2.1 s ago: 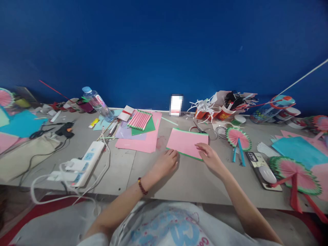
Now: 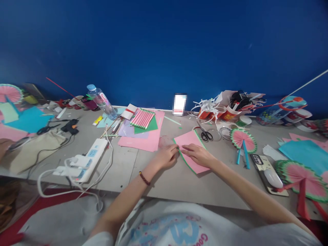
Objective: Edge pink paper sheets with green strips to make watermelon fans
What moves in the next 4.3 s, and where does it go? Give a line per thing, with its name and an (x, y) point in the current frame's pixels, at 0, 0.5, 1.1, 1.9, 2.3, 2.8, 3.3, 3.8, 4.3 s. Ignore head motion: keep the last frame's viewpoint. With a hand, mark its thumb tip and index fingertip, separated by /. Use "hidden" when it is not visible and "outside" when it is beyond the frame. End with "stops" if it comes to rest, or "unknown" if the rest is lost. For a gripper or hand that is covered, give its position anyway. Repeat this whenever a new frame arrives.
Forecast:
pink paper sheet with green edges: (193, 152) (193, 161) (194, 158) (193, 155) (192, 154) (193, 156) (194, 160) stops
left hand: (175, 156)/(180, 152) (180, 159)/(178, 147) (178, 159)/(178, 148) (178, 158)/(178, 148) (176, 157)/(178, 148) (179, 158)/(178, 148) (178, 153)/(177, 143) (173, 155)/(178, 154) (173, 160)/(179, 155)
right hand: (188, 153)/(180, 152) (189, 159)/(178, 152) (184, 156)/(176, 155) (185, 156)/(177, 155) (182, 159)/(182, 161) (188, 152)/(176, 152) (188, 156)/(177, 153) stops

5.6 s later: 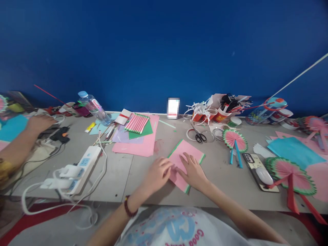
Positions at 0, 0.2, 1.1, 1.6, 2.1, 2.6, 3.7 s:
pink paper sheet with green edges: (183, 165) (183, 163) (180, 166) (181, 166) (180, 167) (181, 167) (181, 173)
light green paper strip: (167, 124) (167, 124) (167, 124) (167, 124) (163, 137) (170, 151) (175, 155)
left hand: (170, 169)/(177, 165) (180, 187)/(182, 174) (190, 179)/(180, 160) (190, 179)/(182, 159) (188, 181)/(182, 160) (171, 150)/(170, 154) (179, 179)/(179, 167)
right hand: (179, 169)/(179, 157) (181, 164)/(180, 157) (174, 126)/(171, 126) (172, 125)/(169, 125) (169, 138)/(167, 136) (177, 154)/(174, 152) (177, 155)/(179, 158)

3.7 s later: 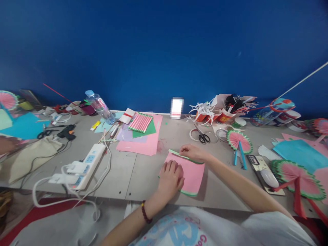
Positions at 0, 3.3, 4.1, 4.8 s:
light green paper strip: (178, 154) (182, 157) (185, 159) (184, 160)
left hand: (181, 178)/(182, 167) (185, 173)/(178, 156) (181, 167)/(178, 153) (182, 168)/(178, 153)

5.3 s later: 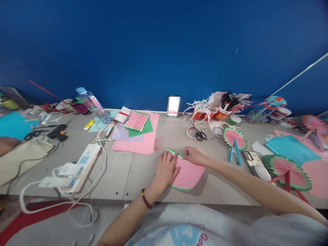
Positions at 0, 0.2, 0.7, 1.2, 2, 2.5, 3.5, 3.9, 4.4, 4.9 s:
pink paper sheet with green edges: (184, 171) (186, 174) (186, 173) (185, 175) (185, 173) (188, 165) (189, 164) (189, 164) (187, 160) (183, 158)
light green paper strip: hidden hidden hidden hidden hidden hidden hidden hidden (167, 134) (173, 151)
left hand: (179, 167)/(177, 154) (179, 167)/(177, 154) (179, 167)/(178, 153) (178, 166)/(177, 152) (183, 170)/(182, 157) (180, 171)/(178, 158) (154, 122)/(155, 125) (155, 121)/(156, 123) (166, 134)/(165, 134) (176, 151)/(173, 150)
right hand: (183, 158)/(186, 156) (186, 159)/(190, 158) (188, 159)/(189, 158) (198, 168)/(191, 164) (193, 160)/(184, 153) (186, 153)/(183, 147) (182, 162)/(182, 150) (183, 163)/(182, 150) (183, 160)/(177, 153) (178, 152)/(178, 156)

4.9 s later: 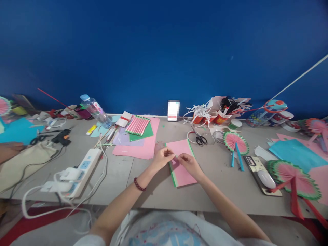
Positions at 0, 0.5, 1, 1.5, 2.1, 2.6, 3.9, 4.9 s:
pink paper sheet with green edges: (183, 163) (187, 163) (182, 160) (181, 158) (182, 158) (187, 161) (180, 168) (182, 174)
light green paper strip: (173, 156) (179, 159) (170, 159) (169, 161) (168, 162) (171, 158) stops
left hand: (176, 155)/(173, 154) (172, 176)/(176, 170) (181, 183)/(184, 173) (170, 176)/(175, 170) (164, 173)/(168, 167) (168, 174)/(168, 165) (172, 172)/(174, 170) (177, 179)/(176, 169)
right hand: (178, 157)/(178, 161) (181, 159)/(182, 164) (171, 157)/(172, 162) (170, 159)/(169, 163) (169, 160)/(169, 164) (172, 155)/(172, 160) (175, 156)/(177, 157) (174, 156)/(177, 158)

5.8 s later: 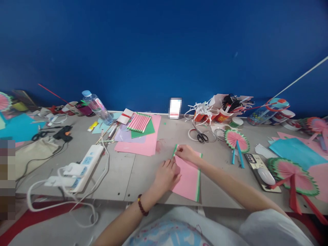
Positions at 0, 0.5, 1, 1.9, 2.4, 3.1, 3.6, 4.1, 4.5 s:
pink paper sheet with green edges: (186, 173) (184, 169) (185, 170) (186, 171) (186, 171) (186, 167) (185, 165) stops
light green paper strip: (107, 141) (107, 141) (107, 141) (107, 141) (107, 141) (107, 141) (107, 142) (114, 139) (148, 139)
left hand: (180, 174)/(177, 165) (179, 174)/(177, 166) (179, 174)/(177, 166) (179, 174)/(177, 166) (180, 174)/(178, 168) (110, 143)/(112, 140) (109, 140)/(110, 141) (118, 137)/(117, 137) (151, 138)/(150, 138)
right hand: (176, 153)/(178, 155) (177, 149)/(177, 151) (177, 149)/(178, 151) (183, 162)/(174, 157) (182, 157)/(174, 150) (182, 157)/(175, 151) (182, 156)/(175, 151) (182, 156)/(175, 151) (179, 161)/(175, 159)

